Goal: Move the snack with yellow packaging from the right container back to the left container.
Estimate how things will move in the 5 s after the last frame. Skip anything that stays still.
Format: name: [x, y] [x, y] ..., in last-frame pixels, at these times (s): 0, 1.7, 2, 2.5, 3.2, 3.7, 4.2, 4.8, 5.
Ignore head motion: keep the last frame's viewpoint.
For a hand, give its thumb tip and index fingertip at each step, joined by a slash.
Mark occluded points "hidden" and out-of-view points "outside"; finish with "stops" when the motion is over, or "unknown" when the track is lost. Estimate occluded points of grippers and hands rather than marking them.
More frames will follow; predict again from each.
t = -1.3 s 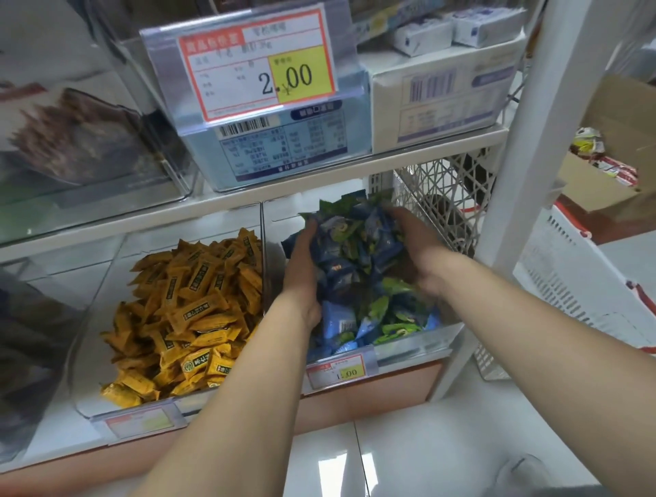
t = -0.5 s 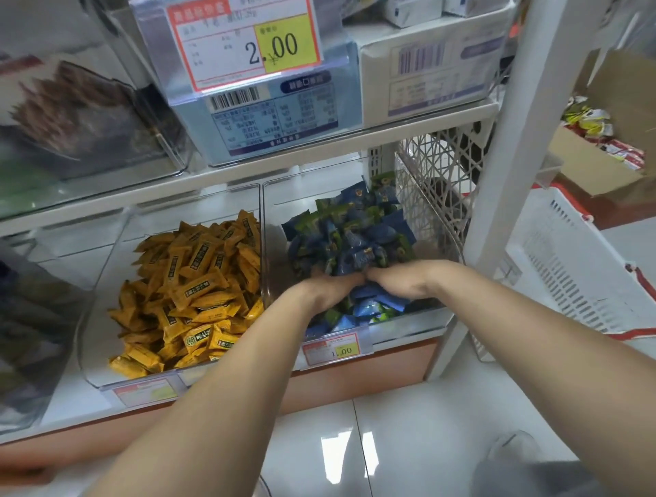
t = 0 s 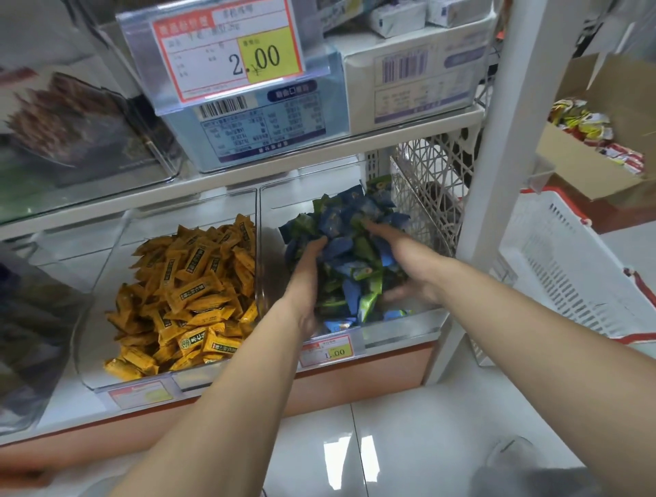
yellow snack packet: hidden hidden hidden hidden hidden hidden hidden [347, 227] [335, 213]
bunch of blue and green snack packets: [351, 258] [342, 253] [341, 260] [347, 274] [338, 275] [338, 274] [331, 279] [320, 280] [320, 280]
left hand: [330, 238]/[355, 252] [309, 195]/[325, 206] [312, 190]/[336, 209] [339, 266]/[324, 260] [364, 251]/[348, 256] [333, 228]/[334, 223] [257, 260]/[239, 254] [286, 281]/[274, 252] [282, 277]/[272, 249]
right hand: [363, 224]/[352, 244] [347, 195]/[338, 210] [361, 192]/[353, 196] [380, 256]/[381, 251] [353, 283]/[369, 292] [357, 271]/[351, 253] [360, 236]/[354, 226] [345, 232]/[345, 233] [338, 205]/[333, 202]

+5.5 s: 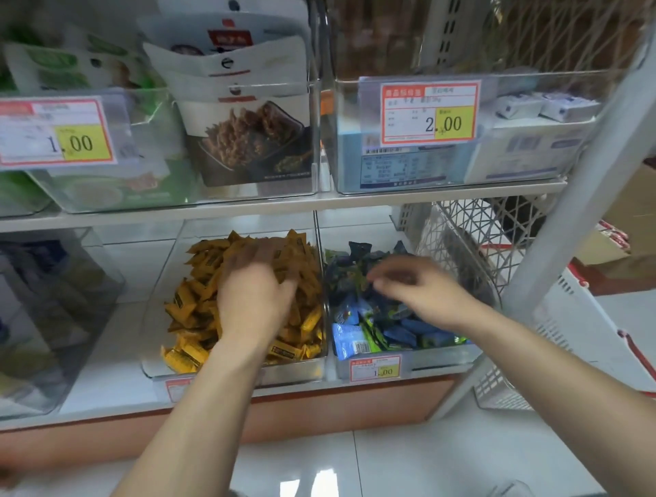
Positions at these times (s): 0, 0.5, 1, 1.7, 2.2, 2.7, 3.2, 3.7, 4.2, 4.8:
bunch of blue and green snack packets: [384, 305] [380, 299] [379, 293] [400, 284] [397, 289] [401, 286] [386, 292] [386, 296] [381, 297] [381, 292]
left hand: [292, 265]/[280, 260] [338, 305]/[322, 264] [339, 305]/[323, 263] [395, 282]/[353, 264] [396, 245]/[369, 265] [372, 224]/[396, 237] [351, 277]/[341, 249] [341, 297]/[328, 255] [306, 272]/[306, 257] [291, 293]/[287, 262]
right hand: [372, 279]/[364, 277] [367, 281]/[364, 264] [369, 327]/[358, 295] [399, 265]/[417, 245] [399, 247]/[387, 264] [421, 236]/[407, 248] [378, 279]/[366, 264] [370, 298]/[368, 290] [362, 276]/[367, 248] [363, 301]/[374, 269]

